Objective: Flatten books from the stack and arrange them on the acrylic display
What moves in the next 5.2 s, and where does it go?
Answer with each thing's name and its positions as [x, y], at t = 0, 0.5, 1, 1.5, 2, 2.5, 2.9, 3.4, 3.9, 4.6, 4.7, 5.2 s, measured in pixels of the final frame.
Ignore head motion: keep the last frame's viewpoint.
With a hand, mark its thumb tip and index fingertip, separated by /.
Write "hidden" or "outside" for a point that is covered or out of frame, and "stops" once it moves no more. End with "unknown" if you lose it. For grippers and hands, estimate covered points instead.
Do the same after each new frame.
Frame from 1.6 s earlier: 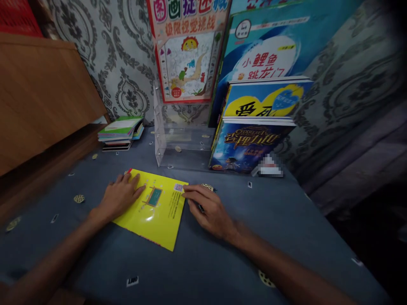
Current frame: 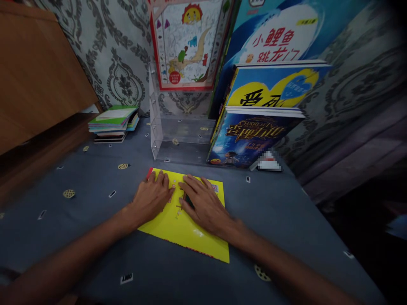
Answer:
left hand: [172, 186]/[167, 178] [183, 188]/[182, 181] [209, 206]/[212, 189] [177, 181]/[180, 173] [177, 181]/[177, 172] [173, 177]/[176, 170] [174, 177]/[176, 171] [176, 177]/[176, 175] [193, 176]/[191, 176] [195, 176]/[199, 169] [198, 179]/[202, 170] [202, 184]/[205, 172]
right hand: [181, 199]/[176, 187] [192, 213]/[190, 199] [206, 229]/[201, 231] [198, 188]/[194, 185] [197, 181]/[192, 180] [198, 183]/[192, 176] [199, 183]/[192, 175] [199, 184]/[192, 176] [199, 184]/[193, 174] [203, 181]/[202, 171] stops

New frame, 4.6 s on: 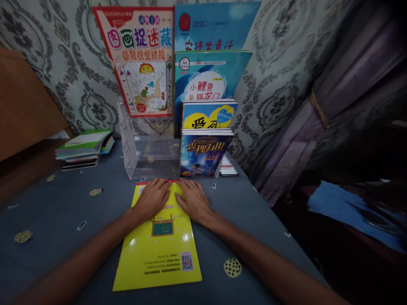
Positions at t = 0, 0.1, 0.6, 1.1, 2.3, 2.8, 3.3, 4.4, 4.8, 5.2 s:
left hand: [169, 190]/[172, 183] [171, 192]/[175, 184] [175, 196]/[177, 185] [177, 200]/[179, 187] [176, 200]/[181, 194] [180, 208]/[184, 199] [178, 211]/[185, 204] [180, 217]/[186, 213] [184, 224]/[187, 220] [183, 224]/[186, 222]
right hand: [176, 194]/[175, 184] [177, 193]/[176, 184] [178, 194]/[176, 185] [180, 197]/[176, 188] [186, 194]/[178, 187] [187, 198]/[177, 192] [191, 212]/[179, 207] [192, 216]/[179, 213] [190, 224]/[181, 222] [192, 229]/[183, 231]

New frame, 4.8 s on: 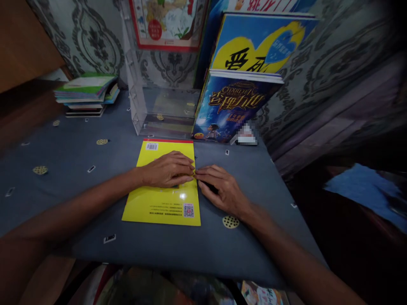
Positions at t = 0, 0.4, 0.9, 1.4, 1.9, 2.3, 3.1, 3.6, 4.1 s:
left hand: [193, 180]/[195, 178] [192, 180]/[194, 179] [194, 187]/[194, 186] [193, 193]/[194, 192] [194, 198]/[195, 199] [195, 201]/[194, 200] [193, 210]/[195, 213] [192, 216]/[193, 219] [188, 223]/[194, 224]
right hand: [199, 182]/[189, 179] [200, 186]/[191, 186] [200, 189]/[191, 189] [198, 191]/[193, 196] [202, 200]/[195, 204] [201, 200]/[195, 205] [202, 210]/[197, 216] [202, 218]/[197, 224] [203, 228]/[194, 230]

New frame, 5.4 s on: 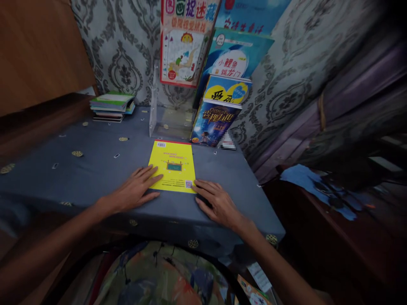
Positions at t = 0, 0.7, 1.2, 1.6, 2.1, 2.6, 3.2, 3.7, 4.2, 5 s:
yellow math workbook: [172, 165] [169, 192] [191, 154] [187, 164] [181, 174] [182, 176] [182, 176] [182, 176] [182, 176] [171, 175]
left hand: [158, 194]/[163, 179] [135, 219]/[156, 210] [155, 140]/[162, 133] [172, 116]/[170, 117] [171, 144]/[167, 139] [169, 151]/[171, 148] [169, 151]/[172, 147] [172, 151]/[174, 150] [174, 151]/[177, 149] [182, 151]/[187, 150]
right hand: [198, 199]/[189, 189] [201, 230]/[189, 224] [233, 160]/[223, 161] [216, 115]/[217, 128] [199, 141]/[200, 150] [199, 147]/[195, 146] [173, 157]/[170, 150] [179, 158]/[178, 149] [196, 155]/[193, 151] [199, 159]/[194, 156]

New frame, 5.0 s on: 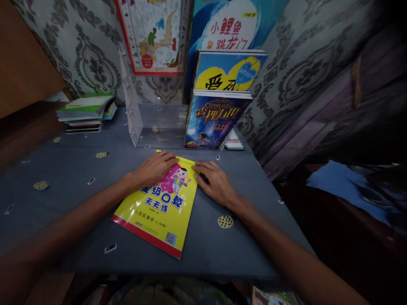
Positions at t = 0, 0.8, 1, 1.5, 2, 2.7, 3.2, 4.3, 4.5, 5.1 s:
yellow math workbook: [160, 198] [161, 195] [162, 196] [164, 196] [148, 189] [148, 187] [148, 188] [148, 187] [147, 188] [146, 193]
left hand: [172, 165]/[179, 161] [173, 174]/[187, 170] [172, 181]/[189, 178] [192, 196]/[189, 183] [175, 202]/[180, 192] [184, 191]/[178, 192] [183, 188]/[178, 191] [182, 189]/[176, 192] [183, 190]/[177, 192] [168, 194]/[176, 181]
right hand: [195, 174]/[189, 169] [195, 179]/[189, 171] [194, 184]/[187, 176] [199, 182]/[190, 177] [202, 176]/[194, 174] [204, 175]/[196, 170] [205, 176]/[196, 170] [203, 179]/[191, 174] [201, 180]/[193, 182] [198, 177]/[186, 176]

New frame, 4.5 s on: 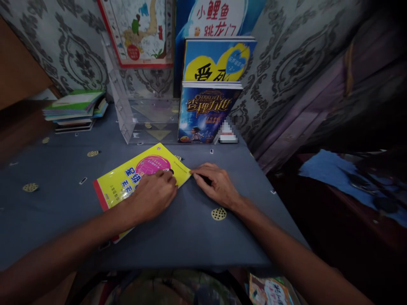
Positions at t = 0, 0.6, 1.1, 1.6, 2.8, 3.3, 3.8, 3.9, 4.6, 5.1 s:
yellow math workbook: [140, 185] [139, 190] [148, 184] [146, 183] [138, 194] [135, 194] [135, 196] [134, 197] [138, 198] [144, 190]
left hand: [176, 186]/[171, 188] [162, 190]/[169, 176] [171, 178]/[168, 163] [161, 197]/[167, 191] [153, 231]/[158, 224] [155, 241]/[159, 228] [151, 249]/[161, 236] [149, 252]/[162, 236] [127, 245]/[140, 226] [136, 198]/[145, 186]
right hand: [194, 175]/[186, 177] [190, 172]/[179, 171] [184, 154]/[174, 152] [182, 162]/[175, 155] [168, 228]/[160, 226] [166, 244]/[162, 243] [170, 253]/[156, 247] [170, 254]/[156, 246] [169, 256]/[157, 250] [169, 200]/[162, 193]

